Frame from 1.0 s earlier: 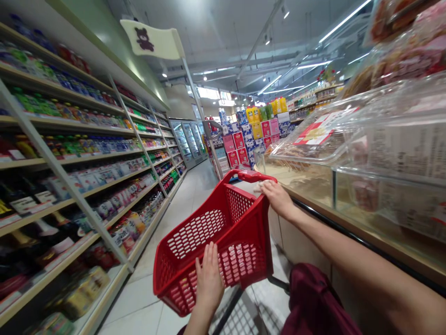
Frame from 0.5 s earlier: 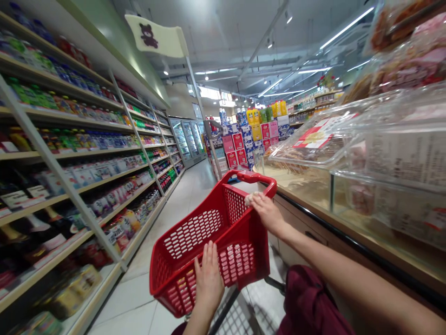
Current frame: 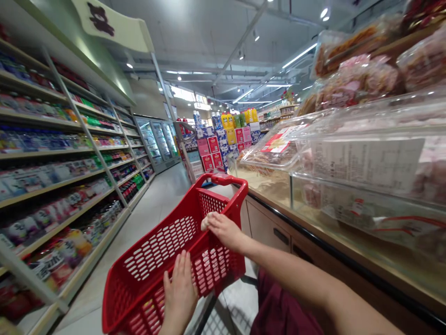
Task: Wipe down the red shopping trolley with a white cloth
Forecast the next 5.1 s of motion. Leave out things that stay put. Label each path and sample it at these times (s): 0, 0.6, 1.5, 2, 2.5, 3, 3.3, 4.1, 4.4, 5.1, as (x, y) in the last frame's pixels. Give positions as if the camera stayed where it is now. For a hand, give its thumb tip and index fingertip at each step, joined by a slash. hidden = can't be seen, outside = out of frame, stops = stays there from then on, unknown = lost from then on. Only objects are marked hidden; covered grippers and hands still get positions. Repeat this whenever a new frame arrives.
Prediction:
red shopping trolley: (183, 259) (188, 254) (191, 250) (191, 246) (192, 251) stops
white cloth: (206, 223) (208, 221) (188, 244) (168, 280) (123, 326) (151, 299) (159, 293) (139, 314) (190, 258) (153, 288)
left hand: (186, 281)/(189, 254) (185, 288)/(184, 257) (188, 275)/(183, 249) (169, 272)/(175, 256) (125, 319)/(137, 293) (151, 296)/(157, 275) (149, 279)/(148, 269) (139, 308)/(151, 288) (177, 277)/(190, 253) (149, 302)/(162, 275)
right hand: (216, 221)/(210, 217) (215, 226)/(206, 221) (191, 249)/(183, 238) (202, 240)/(199, 230) (207, 243)/(202, 230) (208, 246)/(202, 231) (208, 247)/(202, 230) stops

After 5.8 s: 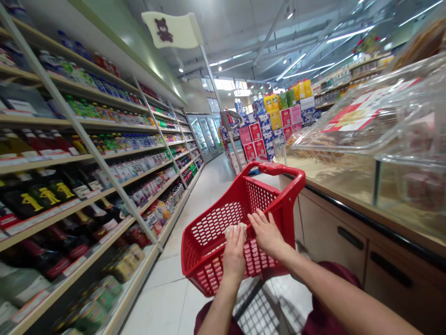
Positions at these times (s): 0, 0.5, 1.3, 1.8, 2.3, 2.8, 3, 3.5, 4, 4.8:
red shopping trolley: (240, 233) (241, 232) (244, 228) (240, 224) (240, 225) (240, 222) (242, 222) (247, 220) (244, 218) (248, 220)
white cloth: (233, 230) (234, 229) (201, 256) (227, 247) (253, 245) (254, 239) (223, 245) (232, 238) (265, 224) (263, 235)
left hand: (233, 246)/(241, 230) (233, 245)/(241, 228) (191, 273)/(202, 254) (226, 270)/(232, 251) (243, 261)/(249, 246) (251, 259)/(260, 244) (227, 257)/(234, 241) (227, 253)/(229, 234) (236, 249)/(237, 236) (231, 258)/(236, 240)
right hand: (259, 231)/(249, 214) (260, 231)/(249, 214) (260, 231)/(251, 212) (246, 228)/(243, 218) (263, 225)/(259, 220) (265, 220)/(260, 216) (268, 217)/(263, 213) (272, 218)/(268, 211) (269, 230)/(262, 220) (265, 238)/(262, 234)

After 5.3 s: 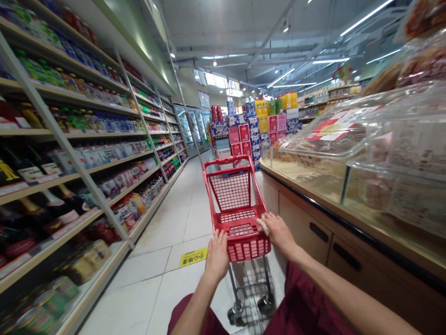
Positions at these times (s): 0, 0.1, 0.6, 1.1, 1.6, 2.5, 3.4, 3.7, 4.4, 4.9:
red shopping trolley: (237, 214) (239, 214) (242, 214) (241, 212) (237, 209) (229, 208) (230, 211) (233, 211) (235, 210) (235, 207)
white cloth: (263, 225) (247, 241) (242, 245) (266, 229) (248, 235) (243, 237) (263, 244) (266, 227) (242, 261) (243, 235)
left hand: (222, 252)/(226, 235) (224, 253)/(228, 234) (225, 253)/(231, 235) (225, 249)/(230, 234) (229, 246)/(235, 231) (220, 248)/(228, 235) stops
right hand: (262, 229)/(254, 223) (251, 237)/(243, 229) (250, 240)/(242, 233) (273, 234)/(264, 224) (249, 243)/(241, 237) (253, 249)/(244, 244) (274, 246)/(261, 239) (276, 242)/(264, 231) (240, 261)/(232, 257) (251, 253)/(242, 248)

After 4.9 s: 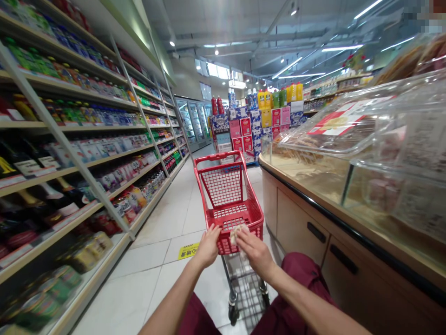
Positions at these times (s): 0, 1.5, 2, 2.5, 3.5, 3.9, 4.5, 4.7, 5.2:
white cloth: (236, 234) (246, 226) (259, 220) (256, 224) (237, 236) (239, 232) (251, 226) (259, 219) (257, 223)
left hand: (213, 248)/(222, 231) (216, 255)/(224, 233) (216, 255)/(225, 233) (221, 254)/(229, 231) stops
right hand: (244, 253)/(235, 248) (253, 232)/(244, 226) (260, 231)/(251, 223) (262, 227)/(252, 221) (251, 237)/(241, 229) (251, 236)/(242, 229) (261, 233)/(251, 224) (261, 231)/(251, 222) (266, 233)/(255, 223)

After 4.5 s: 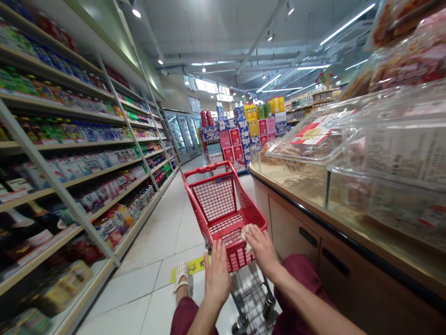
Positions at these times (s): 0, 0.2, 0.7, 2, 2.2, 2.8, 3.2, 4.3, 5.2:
white cloth: (246, 234) (253, 227) (251, 232) (238, 241) (259, 225) (233, 243) (236, 242) (239, 240) (252, 222)
right hand: (256, 242)/(246, 233) (256, 239)/(246, 231) (261, 241)/(249, 232) (252, 246)/(241, 237) (259, 240)/(249, 229) (249, 246)/(236, 239) (251, 245)/(240, 236) (253, 245)/(241, 236) (253, 226)/(252, 219)

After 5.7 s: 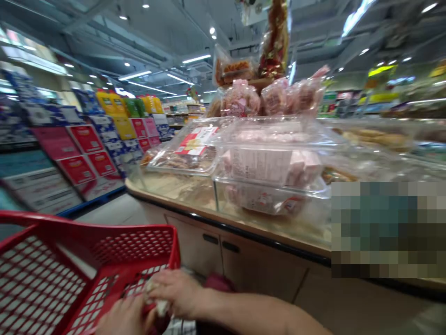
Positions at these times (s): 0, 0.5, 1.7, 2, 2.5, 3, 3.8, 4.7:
white cloth: (156, 294) (175, 246) (144, 266) (133, 284) (171, 246) (154, 251) (163, 248) hidden
right hand: (157, 304)/(147, 294) (178, 255)/(166, 255) (170, 260)/(152, 253) (166, 270)/(145, 263) (173, 263)/(158, 255) (162, 261)/(146, 254) (167, 258)/(150, 253) unknown

